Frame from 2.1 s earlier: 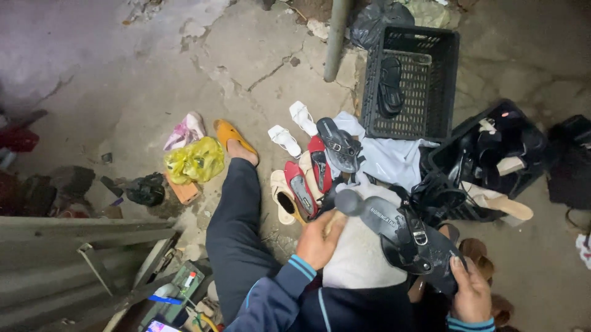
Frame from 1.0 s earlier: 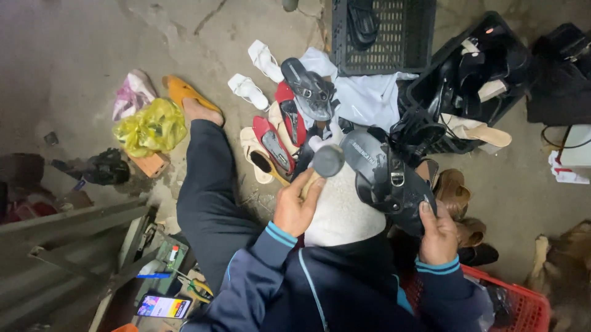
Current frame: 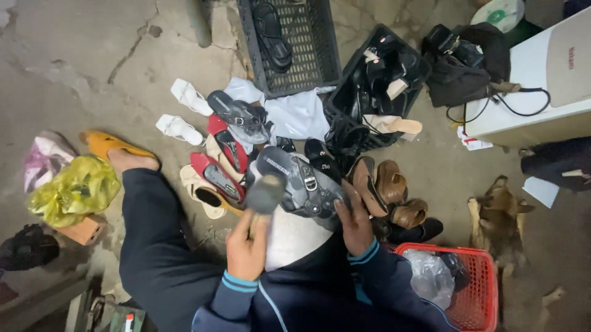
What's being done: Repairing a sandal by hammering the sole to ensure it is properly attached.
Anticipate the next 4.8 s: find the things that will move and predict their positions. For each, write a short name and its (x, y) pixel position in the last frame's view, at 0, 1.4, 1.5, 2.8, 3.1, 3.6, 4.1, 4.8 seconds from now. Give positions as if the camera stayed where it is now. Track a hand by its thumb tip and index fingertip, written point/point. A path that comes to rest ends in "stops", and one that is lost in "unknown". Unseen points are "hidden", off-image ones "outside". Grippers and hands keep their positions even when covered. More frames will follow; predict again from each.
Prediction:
rubber mallet with wooden handle: (264, 198) (262, 188) (255, 185) (260, 176) (263, 184) (264, 183) (264, 177) (274, 190)
black buckled thong sandal: (303, 184) (301, 196) (296, 197) (303, 199) (298, 199) (300, 198) (307, 192) (307, 188)
left hand: (264, 221)/(259, 215) (262, 209)/(255, 198) (256, 205)/(251, 216) (257, 194)/(256, 181) (263, 201)/(258, 189) (263, 199)/(257, 188) (264, 194)/(257, 177) (270, 210)/(263, 195)
right hand: (339, 201)/(343, 181) (293, 196)/(299, 166) (289, 198)/(294, 167) (292, 185)/(300, 154) (290, 192)/(308, 165) (294, 221)/(305, 218) (313, 190)/(316, 173) (309, 181)/(315, 179)

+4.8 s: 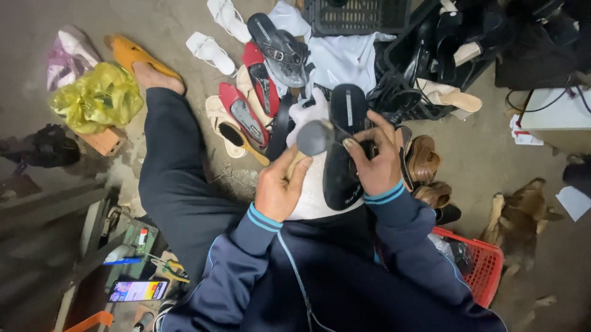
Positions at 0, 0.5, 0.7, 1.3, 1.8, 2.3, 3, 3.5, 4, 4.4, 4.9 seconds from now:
rubber mallet with wooden handle: (312, 142) (309, 132) (307, 131) (313, 160) (310, 152) (313, 142) (301, 143) (311, 149) (317, 155) (309, 154) (296, 158)
black buckled thong sandal: (345, 148) (339, 139) (339, 138) (343, 140) (347, 127) (363, 97) (373, 91) (380, 100) (387, 106) (383, 133) (382, 141)
left hand: (304, 162)/(299, 145) (305, 153)/(299, 137) (302, 155)/(298, 136) (308, 177)/(299, 154) (305, 168)/(295, 149) (308, 159)/(300, 144) (296, 162)/(290, 143) (308, 166)/(300, 147) (310, 169)/(303, 151) (304, 172)/(295, 152) (294, 180)/(282, 163)
right hand: (350, 140)/(357, 139) (343, 131)/(351, 132) (340, 129)/(351, 132) (344, 135)/(377, 99) (346, 123)/(365, 106) (359, 95)/(387, 80) (376, 84)/(395, 73) (381, 94)/(417, 95) (414, 98)/(416, 86) (399, 128)/(398, 127) (408, 144)/(408, 136)

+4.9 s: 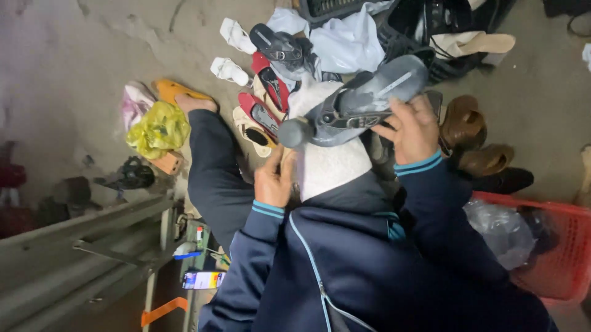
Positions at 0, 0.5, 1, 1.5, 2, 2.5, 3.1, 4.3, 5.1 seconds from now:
rubber mallet with wooden handle: (292, 136) (284, 137) (294, 138) (290, 105) (290, 119) (315, 126) (317, 122) (338, 106) (340, 85)
black buckled thong sandal: (366, 101) (363, 121) (361, 123) (347, 108) (332, 106) (365, 129) (363, 120) (377, 113) (380, 116)
left hand: (292, 156)/(281, 144) (285, 154)/(278, 141) (295, 156)/(286, 143) (287, 124)/(281, 114) (288, 137)/(288, 133) (310, 142)/(307, 123) (311, 138)/(305, 122) (329, 121)/(330, 106) (336, 100)/(334, 93)
right hand: (391, 97)/(394, 90) (399, 122)/(451, 96) (351, 139)/(358, 123) (340, 122)/(354, 114) (326, 116)/(341, 114) (355, 146)/(372, 134) (354, 128)/(370, 120) (366, 122)/(381, 116) (370, 127)/(386, 119)

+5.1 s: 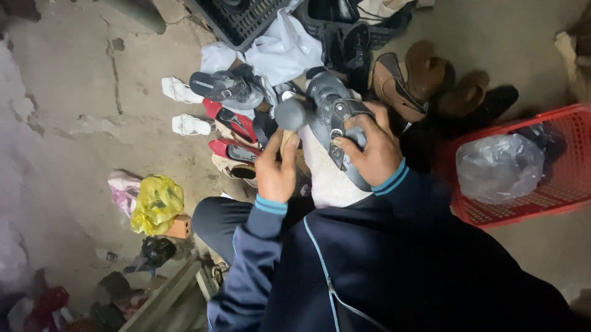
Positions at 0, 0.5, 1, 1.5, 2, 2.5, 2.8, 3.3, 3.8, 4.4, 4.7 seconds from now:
rubber mallet with wooden handle: (291, 119) (302, 146) (286, 148) (296, 145) (321, 158) (316, 154) (315, 153) (314, 164) (320, 166) (326, 164) (326, 161)
black buckled thong sandal: (342, 127) (339, 128) (346, 125) (351, 110) (346, 104) (352, 95) (353, 93) (360, 94) (365, 100) (358, 104) (361, 105)
left hand: (293, 135)/(289, 128) (304, 169)/(301, 162) (289, 168)/(300, 175) (295, 164)/(303, 173) (317, 172)/(313, 159) (307, 172)/(308, 156) (307, 176)/(311, 169) (309, 182)/(306, 170) (310, 185)/(305, 164) (319, 183)/(314, 170) (318, 182)/(309, 164)
right hand: (338, 140)/(348, 127) (336, 135)/(346, 122) (350, 120)/(366, 114) (356, 97)/(376, 86) (350, 103)/(368, 97) (347, 103)/(358, 89) (345, 101)/(359, 88) (355, 108)/(366, 100) (358, 122)/(364, 109) (361, 116)/(368, 106) (361, 117)/(368, 104)

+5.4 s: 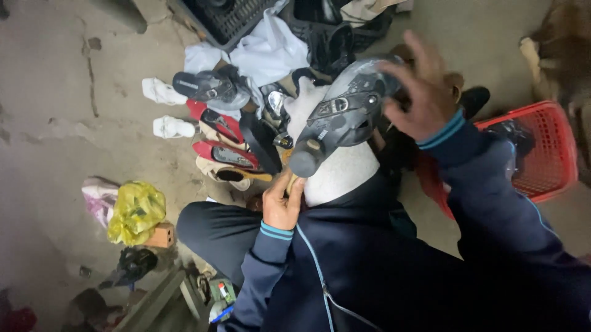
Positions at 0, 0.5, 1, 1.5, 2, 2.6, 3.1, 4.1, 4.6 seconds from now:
rubber mallet with wooden handle: (304, 161) (286, 164) (280, 158) (289, 149) (285, 138) (312, 114) (290, 106) (294, 140) (293, 140)
black buckled thong sandal: (345, 109) (337, 142) (338, 142) (339, 135) (344, 138) (352, 137) (349, 133) (337, 130) (343, 131)
left hand: (301, 181)/(294, 166) (286, 181)/(277, 166) (281, 177)/(274, 163) (290, 170)/(286, 157) (288, 157)/(283, 143) (307, 134)/(298, 120) (290, 127)/(283, 116) (294, 160)/(288, 148) (296, 159)/(285, 143)
right hand: (388, 100)/(380, 68) (368, 165)/(365, 141) (351, 157)/(366, 144) (360, 148)/(375, 142) (375, 156)/(388, 148) (373, 157)/(388, 149) (376, 152)/(388, 140) (334, 171)/(353, 121) (342, 149)/(349, 96)

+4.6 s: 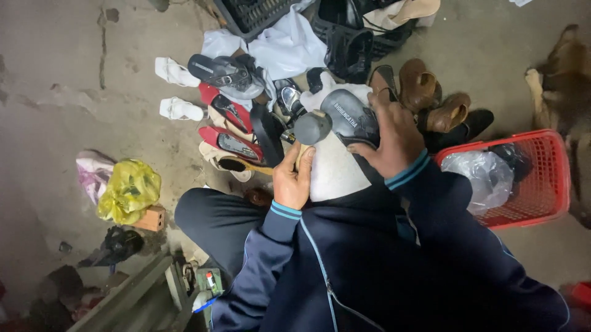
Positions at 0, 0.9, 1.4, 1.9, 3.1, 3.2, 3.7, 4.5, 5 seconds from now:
rubber mallet with wooden handle: (309, 132) (314, 125) (324, 145) (327, 153) (313, 139) (309, 138) (268, 150) (263, 128) (277, 159)
black buckled thong sandal: (360, 129) (364, 135) (362, 133) (363, 131) (360, 130) (357, 129) (323, 129) (313, 135) (315, 141)
left hand: (310, 152)/(301, 135) (312, 149)/(315, 155) (322, 160)/(310, 147) (321, 166)/(318, 159) (311, 159)/(310, 173) (308, 161)/(309, 176) (276, 169)/(280, 173) (269, 146)/(265, 137) (282, 176)/(281, 177)
right hand: (355, 148)/(371, 95) (355, 126)/(381, 100) (355, 131)/(380, 102) (356, 129)/(381, 99) (356, 133)/(379, 96) (354, 132)/(376, 95) (322, 137)/(333, 98) (311, 143)/(316, 102) (311, 144)/(317, 103)

